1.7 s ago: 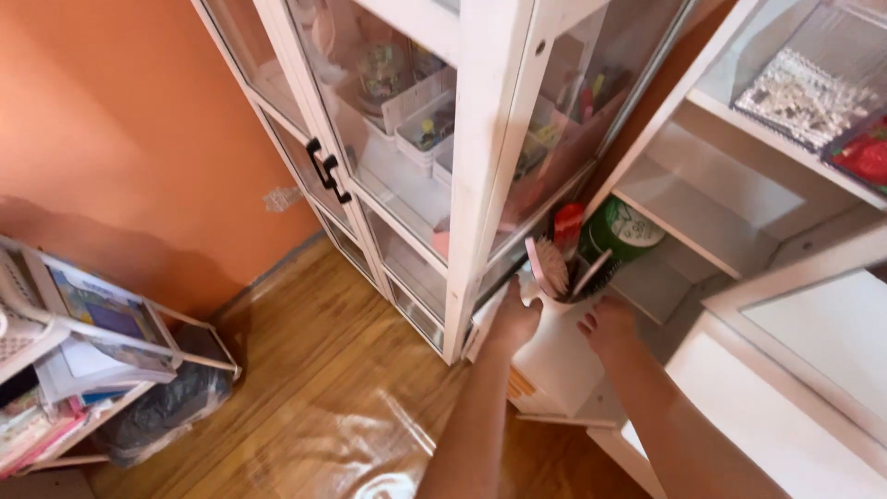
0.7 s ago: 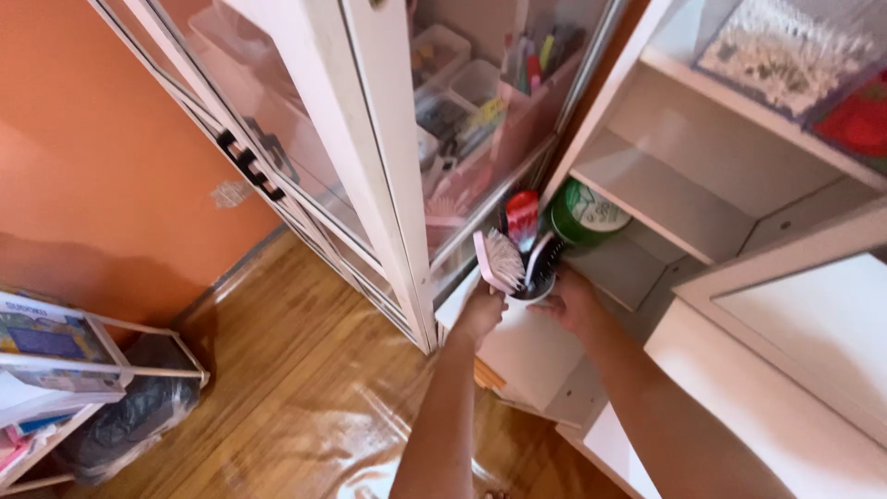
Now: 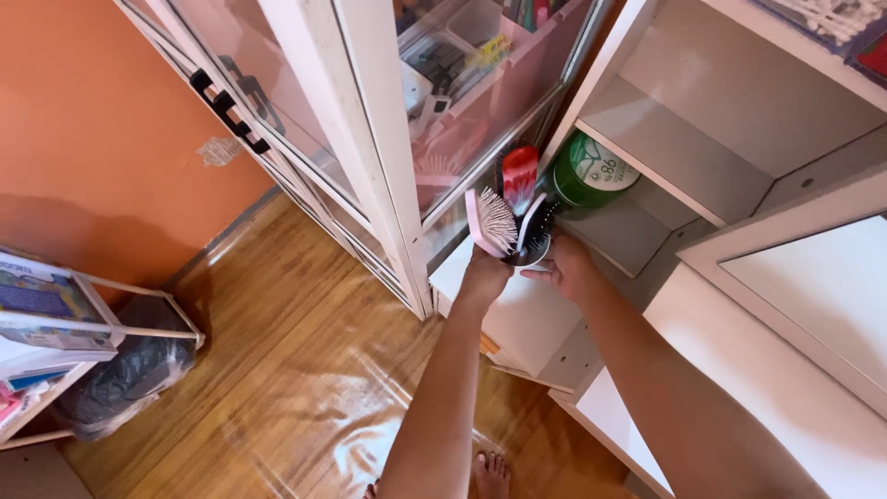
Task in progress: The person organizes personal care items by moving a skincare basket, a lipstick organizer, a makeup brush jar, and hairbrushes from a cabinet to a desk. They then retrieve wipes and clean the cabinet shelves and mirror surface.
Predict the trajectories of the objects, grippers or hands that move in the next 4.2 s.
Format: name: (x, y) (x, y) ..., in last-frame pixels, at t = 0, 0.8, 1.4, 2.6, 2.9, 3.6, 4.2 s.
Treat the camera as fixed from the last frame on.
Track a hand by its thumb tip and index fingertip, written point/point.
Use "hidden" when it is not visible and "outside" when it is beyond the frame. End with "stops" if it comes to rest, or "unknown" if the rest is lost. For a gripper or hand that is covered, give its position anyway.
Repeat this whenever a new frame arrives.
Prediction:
white cup of hairbrushes: (517, 230) (479, 316) outside outside outside outside outside
left hand: (510, 276)/(488, 238) (507, 380)/(438, 305) outside outside outside outside outside
right hand: (550, 222)/(528, 230) (545, 285)/(512, 286) outside outside outside outside outside

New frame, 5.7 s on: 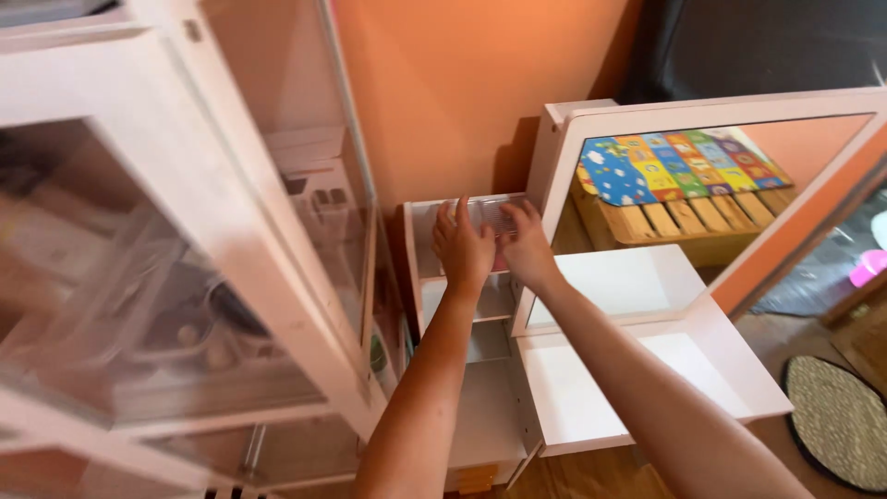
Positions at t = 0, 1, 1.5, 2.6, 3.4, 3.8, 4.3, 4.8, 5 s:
clear box of cotton swabs: (457, 229) (457, 229) (457, 229) (462, 221) (452, 216) (453, 227) (452, 232) (436, 266) (405, 336)
clear box of red items: (502, 229) (502, 229) (502, 229) (502, 229) (506, 213) (510, 213) (506, 214) (511, 237) (499, 274)
left hand: (484, 228)/(465, 200) (489, 242)/(462, 220) (491, 233)/(464, 218) (495, 229)/(465, 215) (481, 235)/(450, 195) (484, 242)/(437, 207) (482, 249)/(423, 218) (465, 287)/(382, 233) (415, 342)/(330, 285)
right hand: (506, 235)/(504, 205) (511, 235)/(510, 211) (508, 238)/(503, 224) (508, 243)/(508, 228) (504, 243)/(499, 216) (492, 241)/(513, 213) (488, 235)/(527, 200) (497, 259)/(542, 200) (500, 284)/(528, 201)

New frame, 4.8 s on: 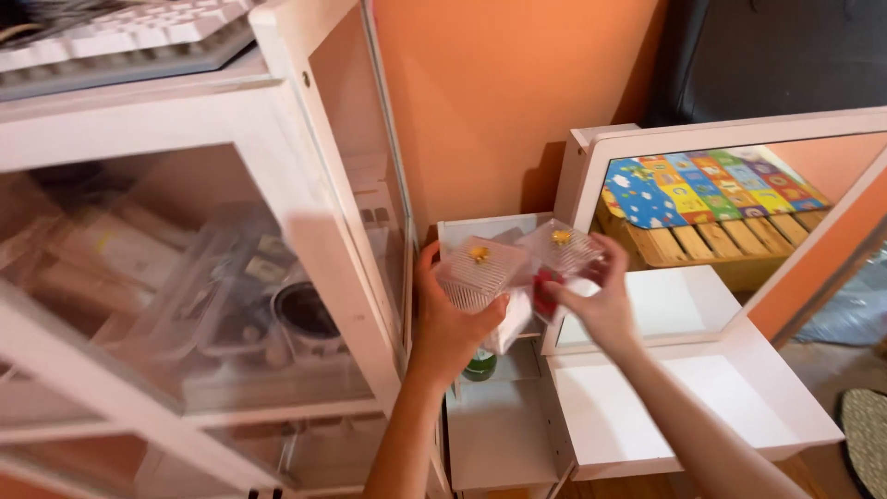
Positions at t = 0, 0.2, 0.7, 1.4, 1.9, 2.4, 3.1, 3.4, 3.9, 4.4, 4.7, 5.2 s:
clear box of cotton swabs: (485, 284) (449, 343) outside hidden hidden hidden hidden hidden hidden hidden hidden hidden
clear box of red items: (560, 266) (540, 293) (494, 470) hidden hidden hidden hidden hidden hidden hidden hidden hidden
left hand: (510, 307)/(439, 248) (457, 347)/(390, 287) outside unknown
right hand: (545, 287)/(596, 235) (545, 309)/(580, 234) (533, 463)/(499, 343) unknown

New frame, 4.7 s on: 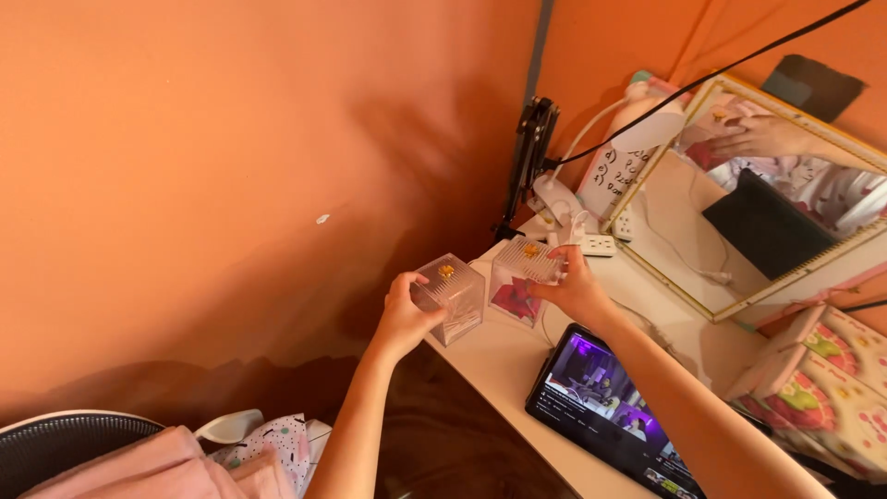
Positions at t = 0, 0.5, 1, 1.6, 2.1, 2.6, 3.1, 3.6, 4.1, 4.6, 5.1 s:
clear box of cotton swabs: (450, 298) (454, 300) (477, 285) (498, 290) stops
clear box of red items: (524, 280) (512, 256) (517, 256) (526, 268) (526, 268) hidden hidden hidden hidden hidden hidden
left hand: (449, 316)/(424, 283) (451, 334)/(431, 302) (477, 320)/(461, 291) (548, 287)/(530, 303) outside unknown
right hand: (527, 293)/(550, 261) (510, 286)/(532, 230) (515, 288)/(545, 240) (619, 302)/(619, 304) unknown

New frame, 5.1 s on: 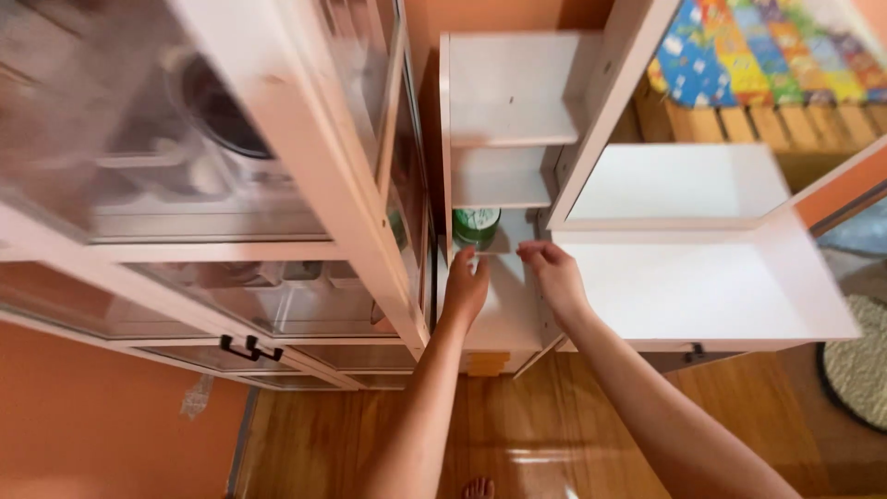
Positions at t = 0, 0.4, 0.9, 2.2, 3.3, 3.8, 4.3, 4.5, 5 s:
green aloe gel tub: (475, 226) (475, 226) (491, 240) (458, 289) outside outside outside outside outside
left hand: (488, 258)/(476, 250) (491, 242)/(481, 241) (502, 238)/(480, 244) (467, 302)/(431, 308) unknown
right hand: (530, 252)/(519, 245) (516, 241)/(521, 248) (501, 220)/(511, 232) (473, 264)/(483, 270) unknown

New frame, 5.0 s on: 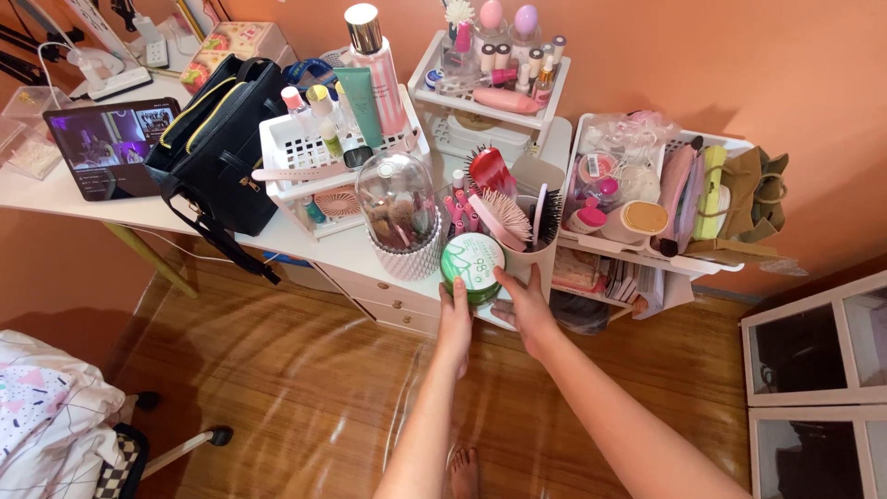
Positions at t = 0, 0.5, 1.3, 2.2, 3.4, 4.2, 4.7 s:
white cup of hairbrushes: (518, 229) (465, 219) stops
green aloe gel tub: (473, 268) (480, 261) (452, 296) stops
pink pack of baby wipes: hidden hidden hidden (578, 294) (615, 369) (649, 355) (719, 372)
left hand: (457, 275)/(440, 285) (463, 273)/(448, 285) (551, 325)/(545, 328) (566, 272)/(551, 281) (564, 284)/(562, 299) (630, 342)/(622, 338) (686, 363)/(677, 355)
right hand: (494, 263)/(535, 263) (502, 261)/(543, 264) (610, 322)/(607, 323) (605, 309)/(608, 302) (652, 382)/(646, 376) (688, 378)/(680, 367) (753, 411)/(755, 355)

